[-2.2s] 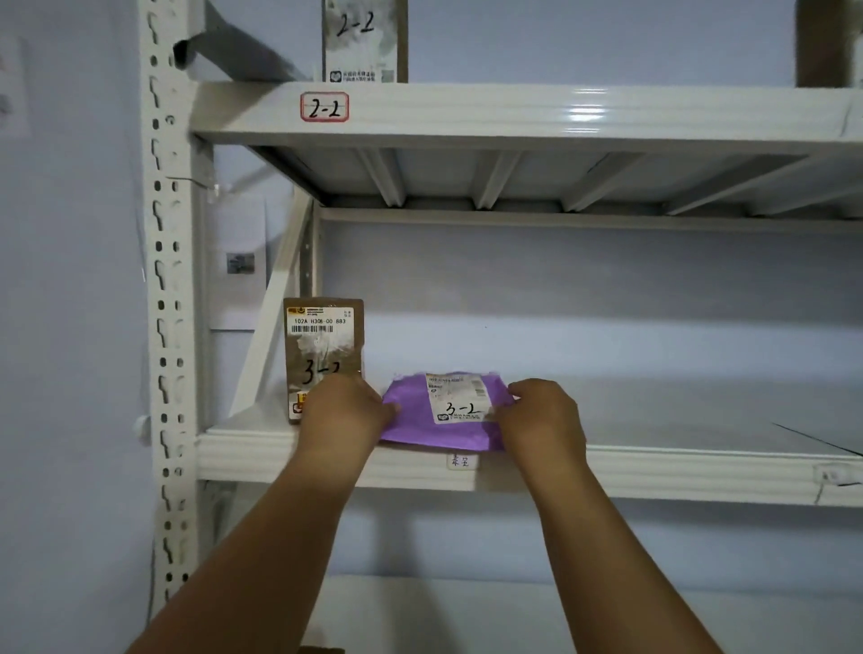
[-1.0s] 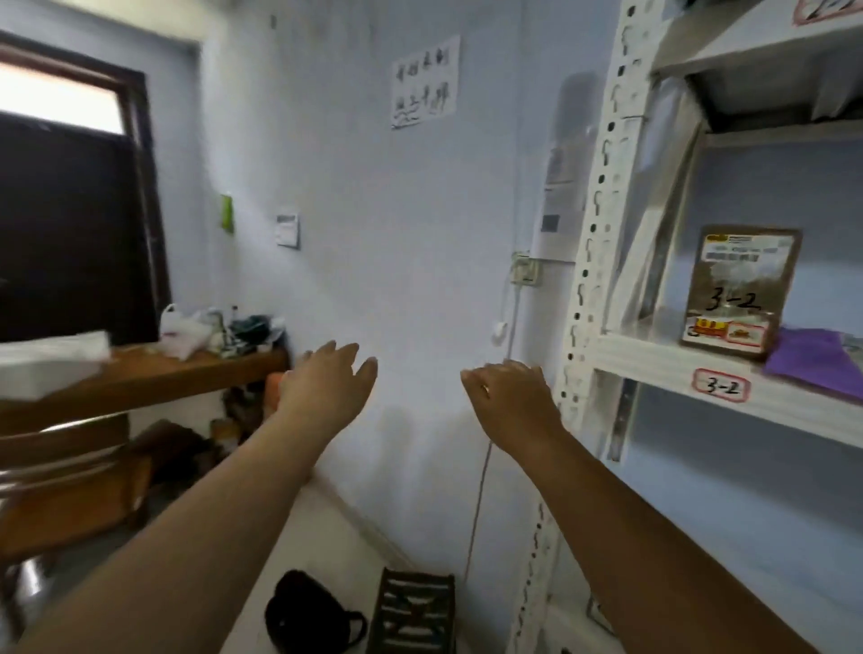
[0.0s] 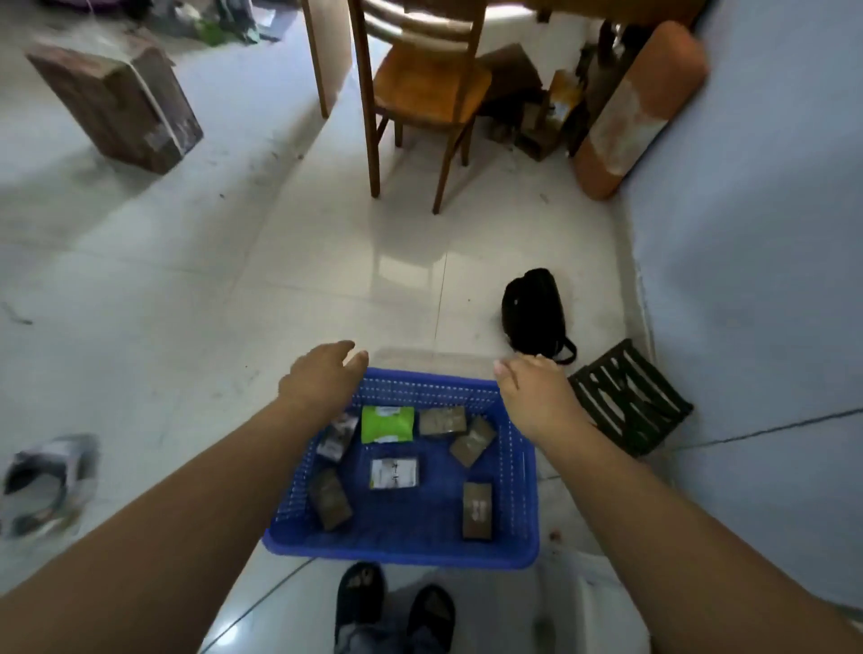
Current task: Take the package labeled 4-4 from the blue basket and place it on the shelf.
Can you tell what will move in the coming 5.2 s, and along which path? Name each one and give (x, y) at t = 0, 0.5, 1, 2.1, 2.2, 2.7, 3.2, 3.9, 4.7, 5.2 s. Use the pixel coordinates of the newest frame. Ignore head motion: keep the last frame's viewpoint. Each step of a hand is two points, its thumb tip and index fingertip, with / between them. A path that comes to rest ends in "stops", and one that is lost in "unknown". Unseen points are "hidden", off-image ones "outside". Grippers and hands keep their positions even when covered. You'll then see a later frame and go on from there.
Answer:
small cardboard box with white 4-4 label: (394, 473) (394, 473) (391, 475) outside outside outside hidden hidden hidden hidden
left hand: (364, 351)/(351, 341) (367, 483)/(373, 490) (371, 475)/(371, 473) outside outside outside unknown
right hand: (500, 362)/(503, 374) (417, 467)/(422, 455) (408, 471)/(413, 465) outside outside outside unknown

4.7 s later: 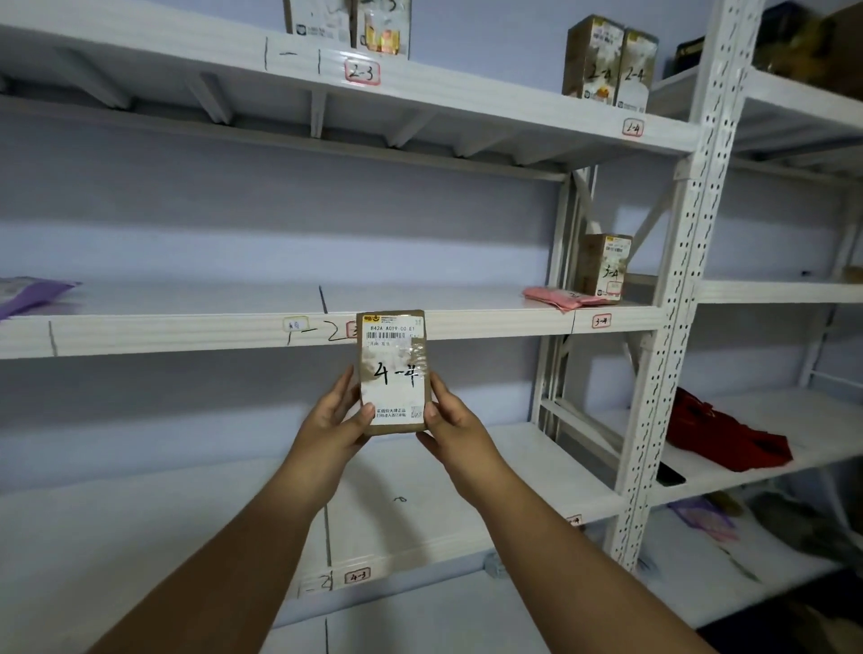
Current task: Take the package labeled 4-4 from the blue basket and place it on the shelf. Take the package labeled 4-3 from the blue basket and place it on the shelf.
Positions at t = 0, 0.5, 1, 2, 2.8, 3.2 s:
small cardboard box with white 4-4 label: (392, 372) (476, 409) (550, 409) (569, 460) hidden hidden
left hand: (377, 407)/(357, 365) (462, 436)/(464, 406) (547, 434)/(540, 408) (561, 484)/(546, 461) (297, 509)/(262, 514) outside
right hand: (423, 406)/(419, 370) (498, 436)/(497, 408) (572, 430)/(566, 406) (585, 482)/(580, 457) (402, 451)/(385, 461) (132, 598)/(113, 608)

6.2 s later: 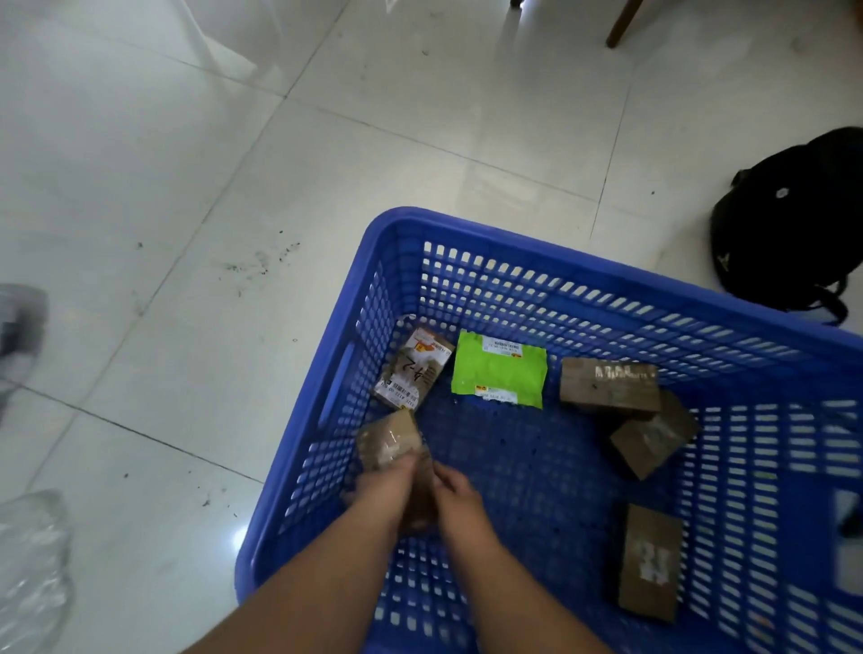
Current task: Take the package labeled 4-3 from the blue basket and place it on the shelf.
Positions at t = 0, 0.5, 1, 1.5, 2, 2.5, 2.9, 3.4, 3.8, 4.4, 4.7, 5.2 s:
small cardboard box labeled 4-3: (395, 461) (495, 331) hidden hidden hidden hidden hidden hidden hidden hidden hidden hidden

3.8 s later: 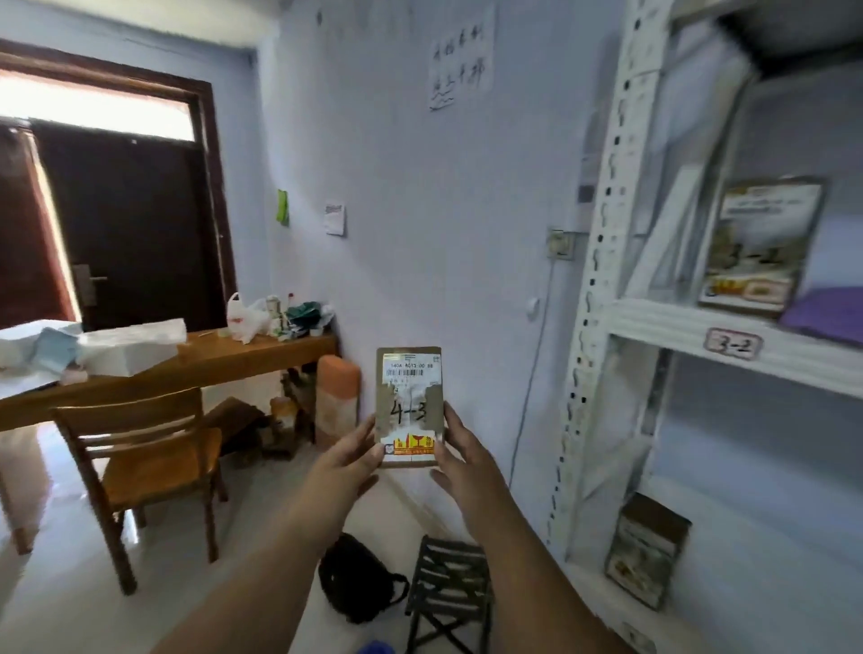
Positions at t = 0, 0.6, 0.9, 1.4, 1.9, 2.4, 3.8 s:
small cardboard box labeled 4-3: (409, 407) (671, 571) outside hidden hidden hidden hidden
left hand: (382, 444)/(375, 410) (610, 620)/(613, 562) outside unknown
right hand: (435, 441)/(440, 400) (722, 644)/(741, 588) outside unknown

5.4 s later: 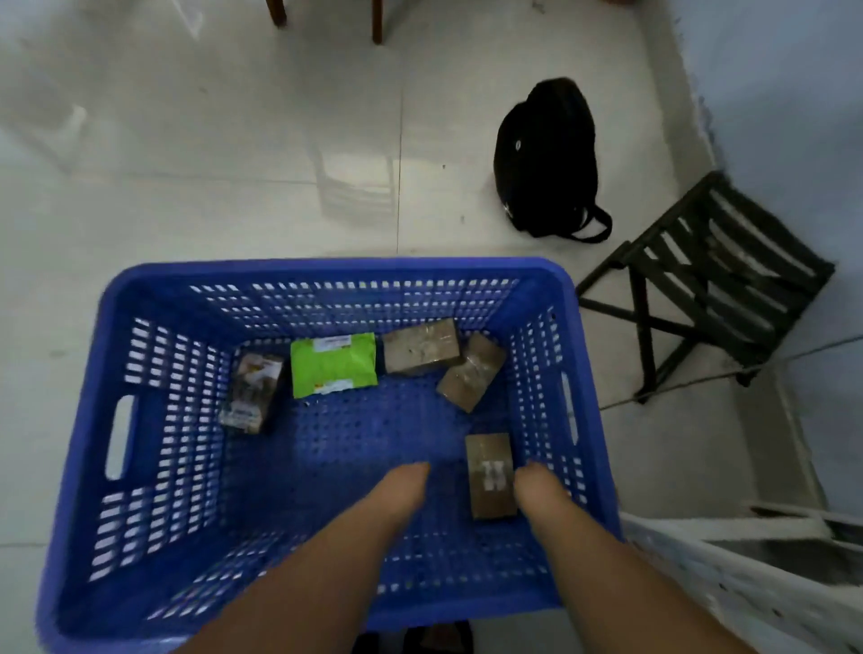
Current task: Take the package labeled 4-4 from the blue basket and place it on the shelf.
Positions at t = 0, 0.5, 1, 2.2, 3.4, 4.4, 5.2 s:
small cardboard box with yellow and red 4-4 label: (491, 475) (479, 471) (363, 311) hidden hidden hidden hidden
left hand: (423, 469)/(437, 489) (461, 450)/(464, 467) (348, 316)/(412, 345) unknown
right hand: (522, 475)/(520, 480) (498, 463)/(493, 470) (394, 333)/(409, 317) unknown

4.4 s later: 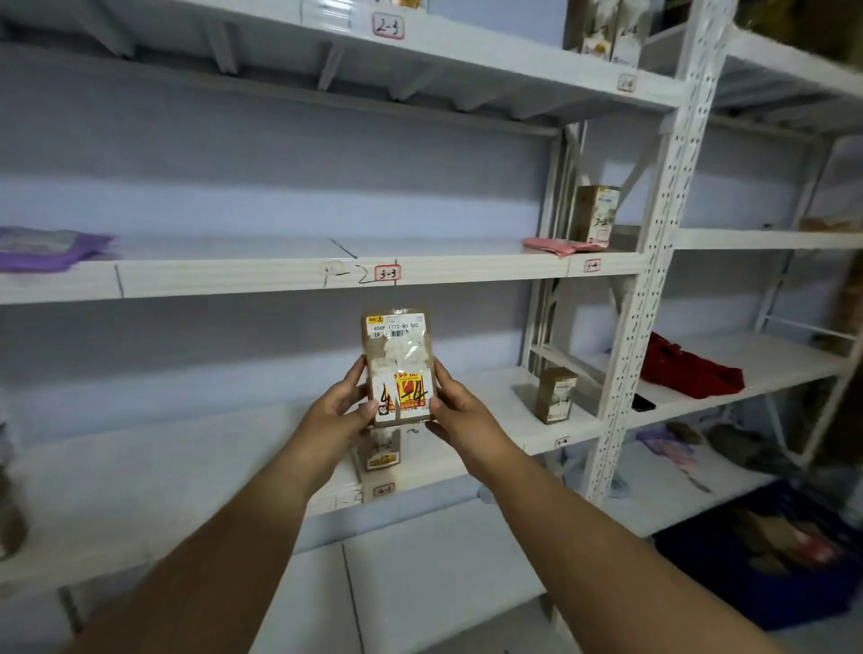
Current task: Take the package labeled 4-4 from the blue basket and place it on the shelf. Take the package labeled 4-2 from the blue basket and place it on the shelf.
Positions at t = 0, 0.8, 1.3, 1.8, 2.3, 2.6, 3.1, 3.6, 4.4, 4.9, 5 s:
small cardboard box with yellow and red 4-4 label: (399, 368) (529, 365) (530, 364) (536, 393) (538, 394) (548, 382) hidden hidden hidden hidden hidden
left hand: (377, 399)/(365, 353) (516, 387)/(511, 356) (526, 381)/(517, 361) (529, 420)/(521, 396) (532, 414)/(506, 400) (497, 367)/(481, 366) (290, 438)/(249, 452) outside unknown
right hand: (428, 398)/(424, 359) (547, 391)/(546, 361) (540, 388)/(533, 366) (539, 421)/(532, 404) (544, 421)/(537, 421) (527, 393)/(528, 401) (371, 401)/(354, 398) (6, 601)/outside outside outside outside

